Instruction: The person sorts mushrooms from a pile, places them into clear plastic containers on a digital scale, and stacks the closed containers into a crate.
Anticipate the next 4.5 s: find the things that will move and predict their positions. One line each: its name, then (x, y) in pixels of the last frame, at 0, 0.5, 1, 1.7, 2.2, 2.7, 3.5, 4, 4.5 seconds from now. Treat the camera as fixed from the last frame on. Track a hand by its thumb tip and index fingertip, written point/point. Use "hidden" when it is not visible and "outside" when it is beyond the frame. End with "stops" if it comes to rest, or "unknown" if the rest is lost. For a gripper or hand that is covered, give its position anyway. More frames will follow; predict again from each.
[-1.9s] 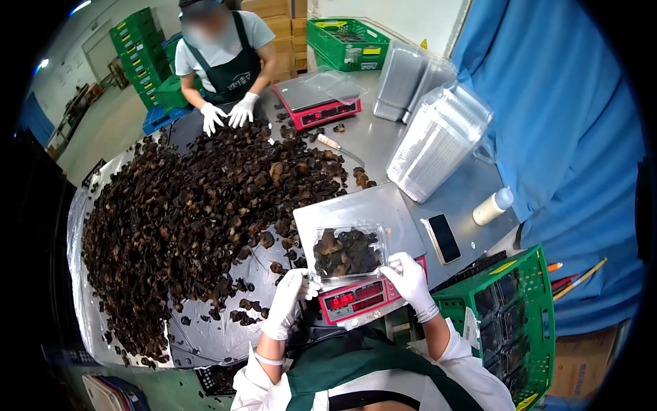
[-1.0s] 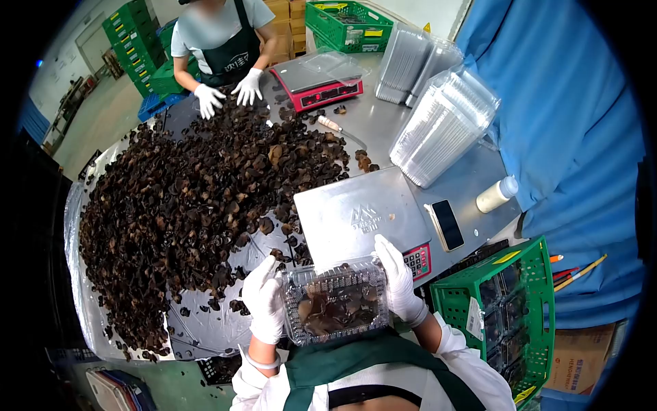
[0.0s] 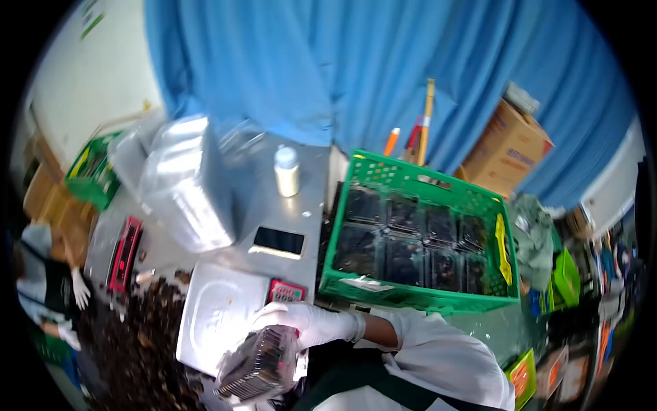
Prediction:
closed clear container of mushrooms: (259, 365) (384, 202) hidden hidden hidden hidden hidden hidden hidden
open clear clamshell container: hidden hidden hidden (179, 150) (147, 122) (221, 332) stops
left hand: (234, 371)/(229, 360) (241, 353)/(238, 343) (247, 394)/(239, 390) outside outside outside outside outside outside
right hand: (287, 354)/(255, 323) (404, 179)/(410, 166) (189, 164)/(184, 149) (181, 167)/(192, 163) (161, 153)/(170, 149) (268, 355)/(252, 345) outside outside outside

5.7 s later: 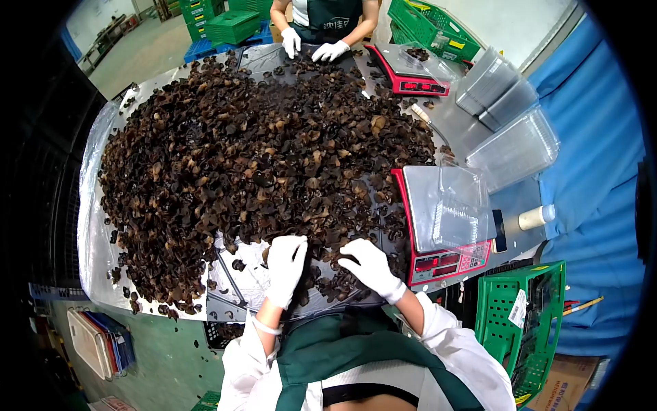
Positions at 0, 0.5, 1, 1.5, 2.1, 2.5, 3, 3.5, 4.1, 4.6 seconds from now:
handful of dark mushrooms: hidden hidden hidden hidden hidden hidden hidden (321, 285) (315, 278) (354, 264)
left hand: (307, 247)/(304, 241) (311, 234)/(306, 229) (264, 283)/(268, 282) (208, 330)/(191, 322) (322, 270)/(326, 258) (321, 275)/(323, 265) (249, 285)/(257, 291) (308, 306)/(299, 285) (293, 293)/(288, 280) (303, 250)/(322, 241)
right hand: (341, 262)/(343, 252) (329, 222)/(330, 214) (339, 248)/(336, 234) (346, 262)/(339, 246) (340, 271)/(336, 263) (341, 277)/(336, 266) (367, 261)/(364, 253) (335, 296)/(332, 274) (328, 283)/(326, 268) (392, 237)/(357, 231)

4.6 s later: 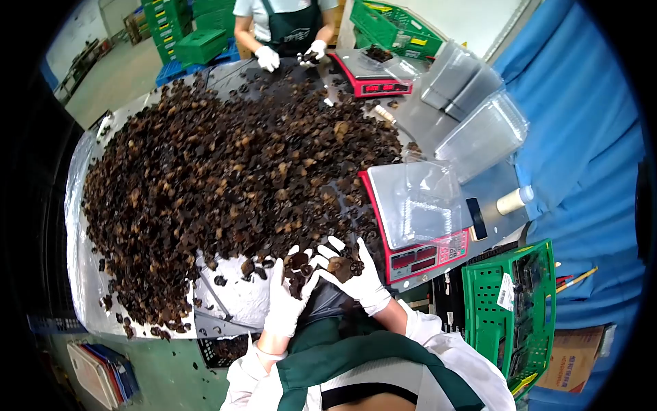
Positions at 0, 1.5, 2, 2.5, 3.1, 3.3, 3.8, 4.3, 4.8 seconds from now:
handful of dark mushrooms: (328, 268) (433, 224) stops
left hand: (276, 259)/(293, 248) (280, 299)/(274, 290) (271, 305)/(266, 295) (309, 280)/(302, 268) (308, 276)/(310, 264) (306, 281)/(307, 271) (238, 332)/(232, 319) (299, 269)/(290, 248) (264, 255)/(273, 247)
right hand: (361, 238)/(326, 236) (354, 260)/(350, 256) (343, 306)/(343, 298) (335, 253)/(334, 239) (318, 274)/(315, 265) (312, 281)/(309, 273) (327, 234)/(328, 218) (316, 277)/(314, 240) (328, 249)/(315, 244)

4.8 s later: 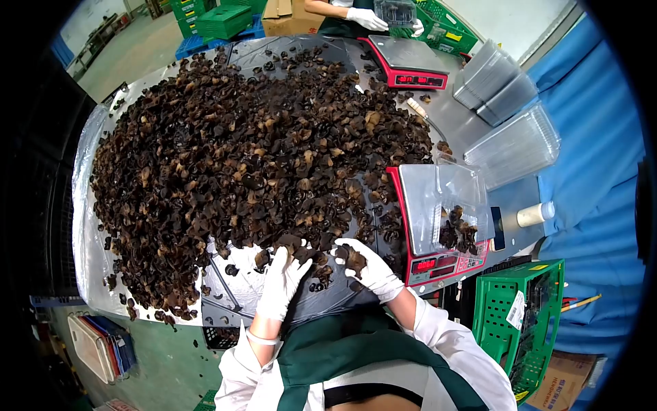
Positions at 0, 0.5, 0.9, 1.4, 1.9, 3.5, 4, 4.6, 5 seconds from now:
handful of dark mushrooms: (326, 255) (339, 253) (343, 256) (339, 254) (336, 255) (473, 236) (465, 236) hidden hidden
left hand: (281, 249)/(291, 241) (321, 255)/(320, 235) (353, 270)/(344, 241) (346, 261)/(340, 247) (344, 259)/(340, 247) (195, 298)/(191, 291) (185, 334)/(171, 336) (308, 282)/(308, 269) (290, 288)/(287, 283)
right hand: (351, 250)/(337, 242) (354, 235)/(331, 228) (348, 240)/(329, 234) (344, 238)/(332, 238) (343, 237)/(330, 240) (454, 229)/(458, 223) (408, 241)/(410, 231) (322, 277)/(315, 258) (348, 279)/(348, 274)

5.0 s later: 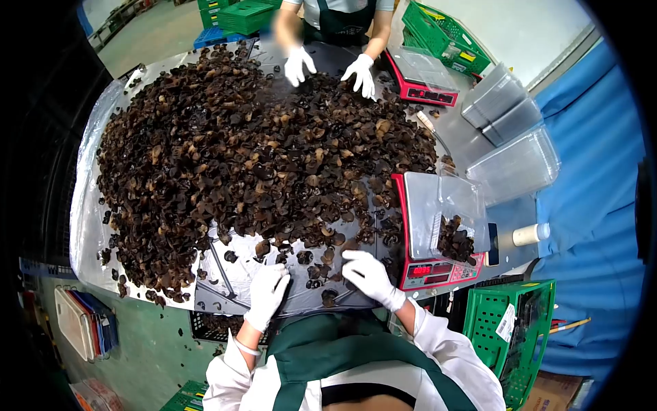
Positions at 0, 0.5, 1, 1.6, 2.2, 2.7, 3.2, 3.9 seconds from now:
left hand: (288, 279)/(286, 275) (296, 260)/(293, 255) (274, 262)/(273, 252) (278, 290)/(283, 278) (292, 284)/(292, 281) (278, 286)/(279, 282) (279, 280)/(284, 271) (280, 277)/(280, 272)
right hand: (346, 275)/(347, 270) (338, 254)/(340, 244) (317, 245)/(320, 226) (311, 281)/(305, 270) (314, 259)/(305, 253) (353, 252)/(351, 243) (366, 256)/(354, 246) (354, 248)/(348, 256)

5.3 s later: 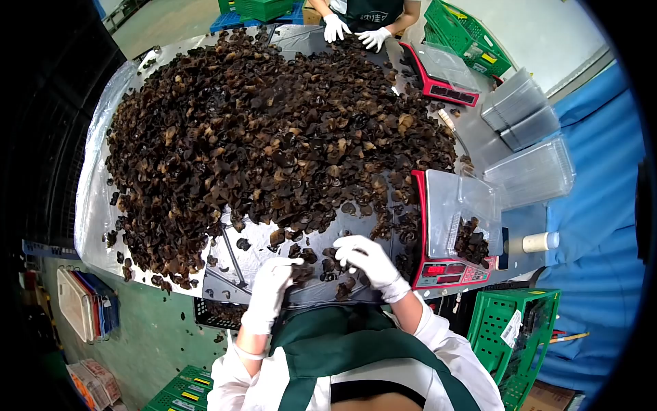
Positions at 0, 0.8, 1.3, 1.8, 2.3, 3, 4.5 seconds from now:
handful of dark mushrooms: hidden hidden hidden (332, 274) (340, 278) (416, 251) (476, 237)
left hand: (287, 267)/(291, 262) (304, 261)/(303, 249) (297, 277)/(295, 269) (327, 273)/(324, 260) (321, 270)/(325, 258) (347, 265)/(344, 229) (276, 310)/(271, 302)
right hand: (347, 253)/(337, 245) (359, 254)/(359, 254) (336, 250)/(335, 246) (344, 297)/(340, 286) (344, 274)/(329, 262) (425, 243)/(412, 227) (271, 313)/(266, 289)

